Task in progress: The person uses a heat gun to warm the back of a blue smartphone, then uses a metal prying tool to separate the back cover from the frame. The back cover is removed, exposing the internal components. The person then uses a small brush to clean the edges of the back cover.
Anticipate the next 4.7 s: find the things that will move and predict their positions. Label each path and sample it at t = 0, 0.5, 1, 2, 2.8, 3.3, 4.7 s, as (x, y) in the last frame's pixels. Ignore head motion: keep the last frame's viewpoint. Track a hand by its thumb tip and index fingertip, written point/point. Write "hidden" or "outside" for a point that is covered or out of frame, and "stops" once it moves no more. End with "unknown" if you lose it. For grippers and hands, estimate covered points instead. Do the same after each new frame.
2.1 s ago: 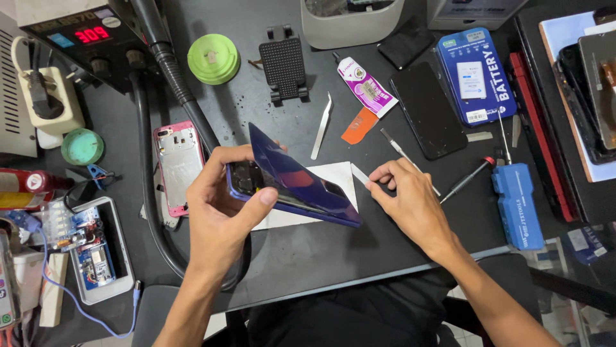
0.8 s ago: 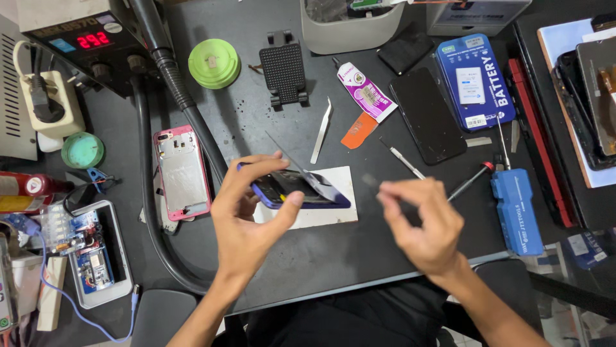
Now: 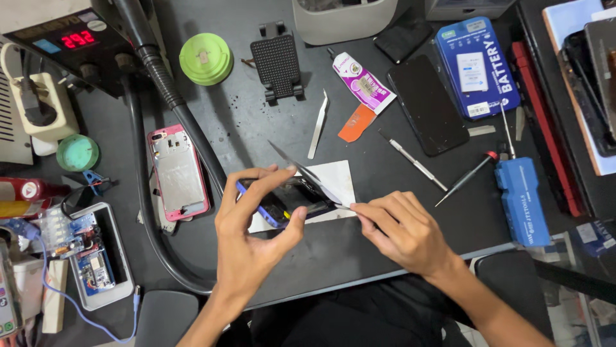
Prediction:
blue smartphone body: (284, 204) (285, 245) (282, 246) (285, 240) (298, 228) (322, 270) (428, 123)
phone back cover: (306, 173) (301, 206) (295, 206) (299, 206) (354, 133) (363, 125) (583, 76)
thin metal prying blade: (344, 206) (345, 237) (346, 209) hidden hidden hidden (366, 182)
left hand: (302, 215)/(289, 173) (310, 256)/(285, 222) (303, 258)/(275, 223) (303, 252)/(273, 213) (306, 258)/(284, 224) (345, 322)/(330, 313) (466, 147)/(464, 109)
right hand: (362, 217)/(357, 206) (363, 239)/(359, 232) (364, 223)/(355, 209) (349, 229)/(346, 194) (354, 176)/(363, 180) (384, 167)/(382, 170) (558, 134)/(546, 136)

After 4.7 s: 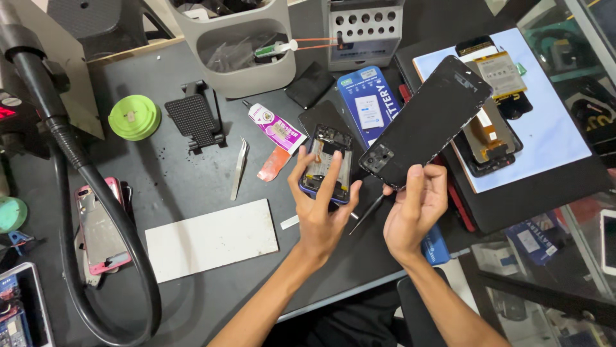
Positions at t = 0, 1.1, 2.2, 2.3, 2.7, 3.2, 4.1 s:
blue smartphone body: (327, 166) (336, 153) (329, 163) stops
phone back cover: (425, 121) (408, 119) (190, 205) (183, 206) (165, 212) outside outside
black heat gun hose: (108, 335) (108, 335) (108, 335) (108, 335) (108, 335) (108, 335) outside
left hand: (356, 185)/(336, 156) (374, 188)/(330, 146) (202, 218)/(210, 210) (197, 217)/(202, 211) (178, 219)/(187, 216) outside outside
right hand: (418, 169)/(413, 172) (406, 165)/(405, 169) (223, 207)/(227, 202) (215, 206)/(219, 199) (226, 193)/(244, 190) (106, 226)/(104, 179) (124, 284)/(106, 230)

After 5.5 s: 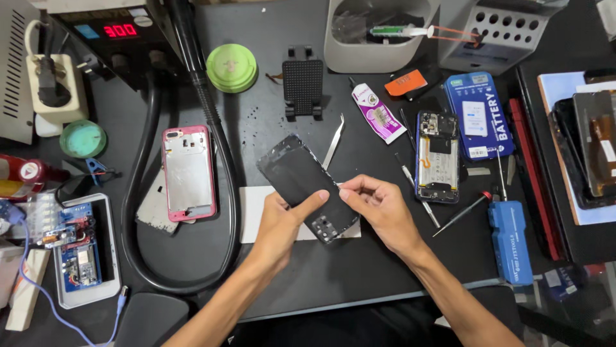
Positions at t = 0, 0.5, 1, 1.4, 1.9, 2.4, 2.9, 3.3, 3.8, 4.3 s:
right hand: (345, 195)/(338, 192) (341, 192)/(334, 193) (338, 190)/(335, 195) (334, 192)/(328, 188) (333, 189)/(327, 188) (335, 181)/(340, 197) (337, 189)/(335, 196) (351, 182)/(339, 171) (338, 191)/(333, 189) (348, 184)/(334, 178)

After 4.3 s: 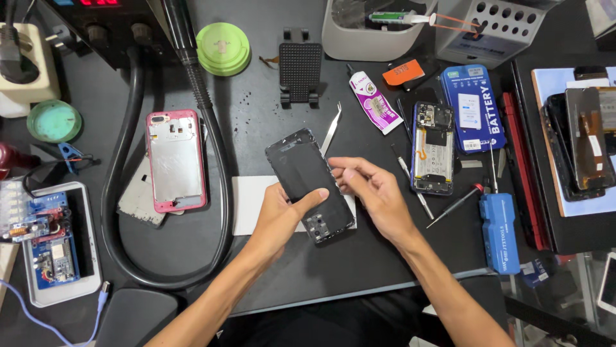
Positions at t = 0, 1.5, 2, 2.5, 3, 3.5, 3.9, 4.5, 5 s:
phone back cover: (310, 186) (313, 199) stops
left hand: (323, 194)/(326, 184) (316, 185)/(319, 178) (313, 184)/(316, 181) (317, 186)/(318, 183) stops
right hand: (347, 175)/(332, 169) (331, 185)/(329, 190) (338, 184)/(329, 183) (330, 179)/(332, 191) (331, 181)/(329, 189) (335, 189)/(326, 181) (331, 181)/(329, 189) (343, 185)/(342, 190) (334, 185)/(326, 178)

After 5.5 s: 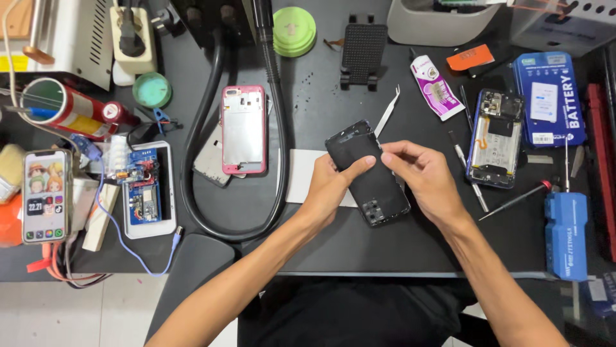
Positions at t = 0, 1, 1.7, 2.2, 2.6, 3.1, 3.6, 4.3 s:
phone back cover: (368, 173) (371, 183) (369, 183) (368, 184) (368, 182) (371, 187) stops
left hand: (372, 162)/(370, 154) (367, 158)/(369, 156) (365, 158)/(368, 159) (366, 158)/(368, 160) (366, 157)/(369, 158) (369, 161)/(372, 161) (368, 161)/(371, 161) (370, 165)/(371, 167)
right hand: (387, 158)/(378, 151) (385, 167)/(379, 168) (387, 167)/(377, 160) (383, 159)/(386, 175) (385, 165)/(377, 161) (383, 151)/(389, 174) (383, 168)/(378, 160) (385, 166)/(395, 168)

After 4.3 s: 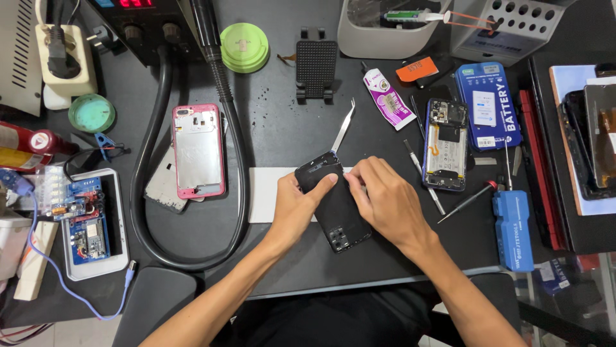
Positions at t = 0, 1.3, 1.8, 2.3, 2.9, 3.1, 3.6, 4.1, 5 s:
phone back cover: (334, 201) (334, 204) (334, 204) (335, 206) (336, 242) (324, 248) (314, 264) (301, 259) (323, 246)
left hand: (334, 177)/(336, 179) (339, 180)/(338, 180) (339, 182)/(340, 182) (341, 183)/(340, 181) (359, 221)/(356, 216) (348, 229)/(350, 217) (344, 249)/(340, 242) (327, 244)/(319, 240) (344, 218)/(345, 212)
right hand: (348, 179)/(358, 179) (394, 156)/(394, 163) (432, 156)/(432, 159) (473, 157)/(471, 161) (583, 146)/(556, 173) (589, 149)/(567, 179) (607, 148)/(586, 182) outside (407, 156)/(399, 139)

